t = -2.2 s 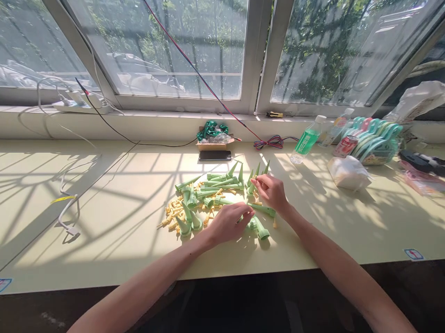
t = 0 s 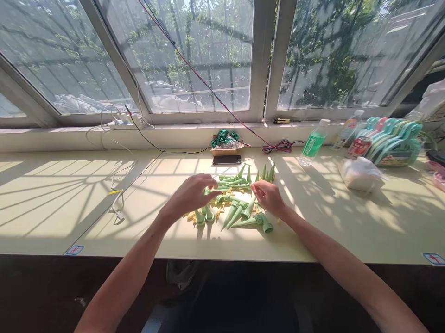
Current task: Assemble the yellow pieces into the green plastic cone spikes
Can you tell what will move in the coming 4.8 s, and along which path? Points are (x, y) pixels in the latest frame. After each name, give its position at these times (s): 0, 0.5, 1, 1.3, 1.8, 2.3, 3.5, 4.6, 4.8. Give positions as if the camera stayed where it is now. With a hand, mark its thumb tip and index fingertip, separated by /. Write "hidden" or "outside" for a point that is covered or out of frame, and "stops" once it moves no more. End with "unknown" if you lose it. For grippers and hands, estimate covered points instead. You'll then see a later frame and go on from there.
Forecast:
green plastic cone spike: (208, 198) (209, 200) (215, 203) (225, 191) (236, 187) (237, 184) (232, 175) stops
small yellow plastic piece: hidden hidden hidden hidden hidden hidden (271, 186) (242, 179) (241, 180)
left hand: (220, 192)/(216, 193) (214, 202)/(207, 206) (219, 190)/(213, 194) (229, 178)/(224, 180) (236, 178)/(235, 178) (238, 180)/(237, 183) (235, 169)/(232, 174) (239, 173)/(234, 177) (239, 172)/(234, 177)
right hand: (253, 187)/(254, 194) (252, 188)/(253, 195) (252, 191)/(252, 196) (238, 194)/(237, 187) (231, 197)/(234, 191) (235, 194)/(236, 188) (272, 189)/(272, 189) (245, 183)/(242, 183) (244, 185)/(241, 184)

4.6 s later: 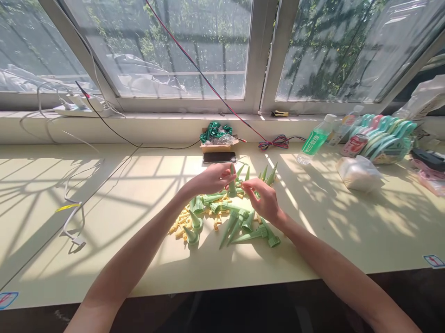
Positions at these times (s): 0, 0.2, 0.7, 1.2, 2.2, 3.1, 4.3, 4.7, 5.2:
small yellow plastic piece: (242, 184) (241, 185) (240, 186) (240, 188) (241, 192) (237, 188) (238, 193) stops
left hand: (240, 177)/(233, 181) (240, 177)/(233, 181) (237, 177)/(234, 181) (240, 176)/(233, 183) (242, 180)/(235, 187) (241, 176)/(231, 182) (241, 180)/(234, 185) (244, 188)/(237, 191) (245, 190)/(237, 190)
right hand: (246, 188)/(242, 188) (245, 190)/(241, 190) (243, 192)/(240, 191) (244, 191)/(241, 191) (246, 192)/(245, 198) (239, 197)/(238, 188) (243, 198)/(239, 195) (244, 196)/(243, 202) (242, 197)/(240, 198)

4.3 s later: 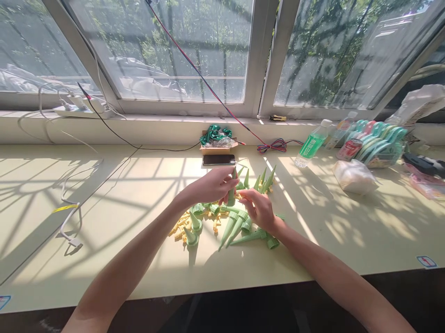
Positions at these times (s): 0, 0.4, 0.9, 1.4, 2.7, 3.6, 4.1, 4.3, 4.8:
left hand: (241, 182)/(233, 187) (244, 190)/(237, 192) (245, 192)/(236, 192) (241, 191)/(231, 189) (240, 190)/(232, 193) (245, 185)/(236, 191) stops
right hand: (242, 200)/(239, 197) (244, 198)/(243, 204) (241, 199)/(239, 200) (239, 201)/(238, 202) (240, 202)/(243, 209) (245, 200)/(239, 193) stops

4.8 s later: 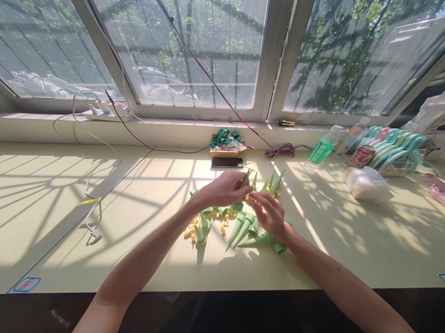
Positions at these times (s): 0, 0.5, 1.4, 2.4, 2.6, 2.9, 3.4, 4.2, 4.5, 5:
left hand: (253, 188)/(245, 193) (253, 188)/(245, 193) (254, 187)/(245, 193) (249, 208)/(250, 194) (251, 207)/(250, 194) (256, 200)/(250, 194) (254, 198)/(250, 194) (252, 194)/(247, 193) (251, 193)/(245, 193) (251, 188)/(244, 190)
right hand: (253, 203)/(249, 195) (253, 204)/(248, 198) (252, 201)/(254, 209) (253, 202)/(260, 215) (254, 201)/(261, 214) (257, 199)/(260, 212) (258, 199)/(258, 211) (253, 201)/(249, 206) (252, 201)/(252, 209) (249, 202)/(248, 195)

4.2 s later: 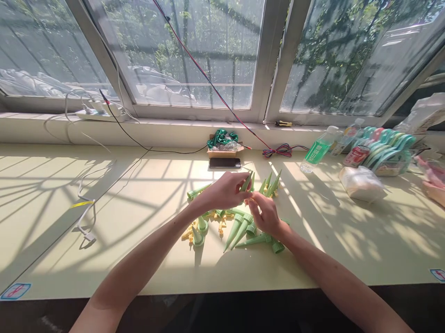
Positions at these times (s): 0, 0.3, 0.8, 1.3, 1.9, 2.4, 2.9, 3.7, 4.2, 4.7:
left hand: (250, 194)/(245, 193) (249, 194)/(243, 194) (249, 189)/(242, 191) (247, 186)/(234, 189) (250, 188)/(242, 193) (245, 203)/(248, 197) stops
right hand: (251, 202)/(247, 207) (250, 202)/(250, 210) (247, 202)/(246, 196) (245, 203)/(244, 201) (247, 203)/(251, 210) (251, 201)/(253, 212) (250, 201)/(255, 213) (251, 201)/(259, 215) stops

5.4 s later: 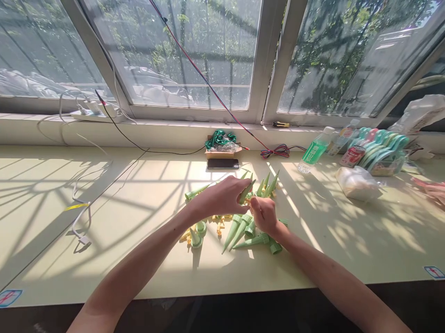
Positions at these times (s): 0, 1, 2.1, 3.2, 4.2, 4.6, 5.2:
small yellow plastic piece: hidden hidden (248, 196) (254, 196) (257, 198) stops
left hand: (246, 205)/(244, 199) (252, 196)/(243, 197) (254, 187)/(244, 190) (256, 184)/(252, 189) (261, 188)/(257, 190) stops
right hand: (252, 200)/(258, 215) (254, 202)/(253, 214) (247, 200)/(249, 194) (244, 202)/(249, 182) (242, 204)/(250, 182) (242, 204)/(249, 182) (245, 202)/(251, 181)

